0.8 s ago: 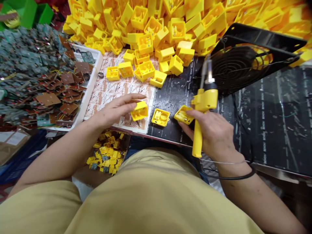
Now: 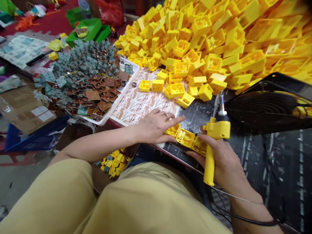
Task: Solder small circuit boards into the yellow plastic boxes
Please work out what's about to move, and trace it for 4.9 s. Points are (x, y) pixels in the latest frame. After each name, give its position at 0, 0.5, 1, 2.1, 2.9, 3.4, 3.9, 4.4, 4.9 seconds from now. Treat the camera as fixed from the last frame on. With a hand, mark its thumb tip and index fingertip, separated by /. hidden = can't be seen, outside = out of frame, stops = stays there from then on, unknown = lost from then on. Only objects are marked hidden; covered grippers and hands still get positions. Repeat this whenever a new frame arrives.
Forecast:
yellow soldering gun: (214, 140) (217, 145) (217, 142) (197, 138) (217, 153) (224, 169) (234, 192) (224, 189) (240, 181)
yellow plastic box: (173, 129) (171, 129) (171, 129) (171, 129) (171, 129) (175, 136) stops
yellow plastic box: (186, 137) (186, 137) (186, 137) (186, 137) (192, 147) (196, 148) stops
yellow plastic box: (200, 146) (199, 146) (200, 146) (214, 150) stops
small green circuit board: (128, 68) (128, 68) (130, 60) hidden hidden hidden hidden hidden (155, 136)
left hand: (172, 137)/(178, 114) (163, 80)/(159, 65) (136, 60)/(130, 57) unknown
right hand: (192, 150)/(199, 136) (191, 152)/(200, 138) (191, 149)/(200, 136) (178, 149)/(181, 136) (189, 153)/(195, 147) unknown

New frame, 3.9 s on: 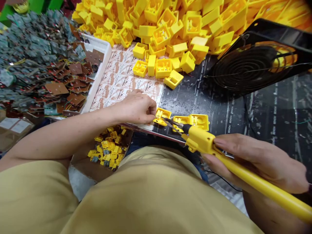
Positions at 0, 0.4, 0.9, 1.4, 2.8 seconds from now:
yellow soldering gun: (219, 156) (211, 155) (225, 144) (216, 143) (247, 130)
small green circuit board: hidden hidden (141, 122) (141, 122) (149, 113)
left hand: (151, 116)/(149, 118) (152, 116)/(150, 118) (154, 112)/(153, 116) (152, 110)/(153, 112) (158, 118)/(166, 103)
right hand: (198, 152)/(206, 149) (196, 151)/(204, 153) (210, 138)/(225, 124) (203, 139)/(211, 127) (219, 137)/(226, 115)

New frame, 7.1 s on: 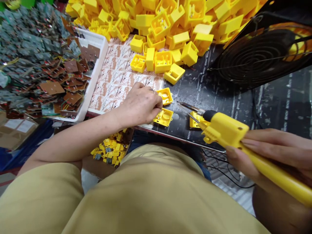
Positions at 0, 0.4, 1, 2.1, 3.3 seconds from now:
yellow soldering gun: hidden (261, 126) (205, 110) (204, 93) (195, 113)
yellow plastic box: (164, 117) (164, 117) (158, 106) (162, 100) (162, 100)
yellow plastic box: (196, 120) (196, 120) (177, 119) (166, 120) (166, 120)
left hand: (156, 107)/(156, 111) (156, 105)/(155, 108) (160, 111)/(169, 96) (166, 99)/(170, 102) (173, 95)/(170, 96)

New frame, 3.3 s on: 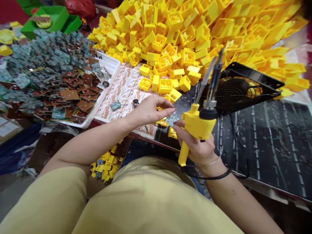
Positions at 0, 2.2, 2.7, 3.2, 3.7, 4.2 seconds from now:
yellow soldering gun: (195, 127) (217, 169) (225, 170) (227, 162) (215, 164) hidden
left hand: (177, 112)/(174, 112) (158, 128)/(156, 131) (158, 128)/(156, 131) (159, 127)/(156, 131) (161, 122)/(159, 124) (163, 122)/(160, 123)
right hand: (175, 132)/(169, 130) (210, 169)/(214, 172) (207, 174)/(217, 175) (210, 163)/(221, 148) (202, 162)/(210, 153) unknown

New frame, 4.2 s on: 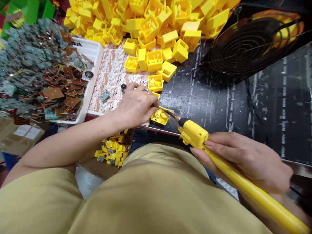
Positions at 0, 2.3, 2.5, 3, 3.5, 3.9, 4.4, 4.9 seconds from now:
yellow soldering gun: hidden (237, 112) (231, 109) (226, 101) (184, 55) (204, 79) (217, 104) (211, 110)
yellow plastic box: (156, 96) (156, 96) (156, 96) (148, 100) hidden hidden hidden hidden
yellow plastic box: hidden hidden hidden hidden (162, 72) (180, 91) (181, 116) (185, 115)
yellow plastic box: hidden hidden hidden hidden hidden (157, 84) (172, 100) (172, 100)
left hand: (155, 107)/(153, 108) (118, 86)/(127, 80) (115, 88)/(120, 85) (155, 120)/(161, 98) (120, 102)/(124, 97) (152, 90)/(164, 79) (148, 127)/(156, 102) (148, 116)/(154, 95)

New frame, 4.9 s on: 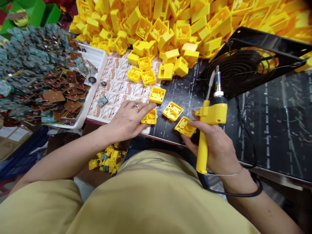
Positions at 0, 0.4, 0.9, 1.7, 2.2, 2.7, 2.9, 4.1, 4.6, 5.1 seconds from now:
yellow soldering gun: (209, 124) (224, 126) (186, 120) (170, 115) (205, 123) (207, 139) (208, 143) (192, 142) (206, 138) (210, 136)
yellow plastic box: (186, 127) (197, 127) (196, 125) (195, 121) stops
yellow plastic box: (173, 111) (178, 118) (166, 122) (174, 119) (179, 117) stops
small green circuit board: (102, 101) (102, 101) (112, 105) (126, 112) (141, 118) (138, 123) (137, 122) (138, 122) (138, 122) (138, 119)
left hand: (149, 124)/(156, 105) (181, 123)/(181, 105) (108, 97)/(104, 104) (134, 112)/(131, 106) (145, 114)/(146, 117) (145, 114)/(148, 115) (146, 114)/(148, 114) (146, 113)/(147, 114) (146, 112)/(148, 111) (139, 110)/(138, 109)
right hand: (184, 133)/(187, 122) (192, 134)/(199, 120) (167, 138)/(170, 120) (154, 129)/(150, 117) (174, 134)/(173, 125) unknown

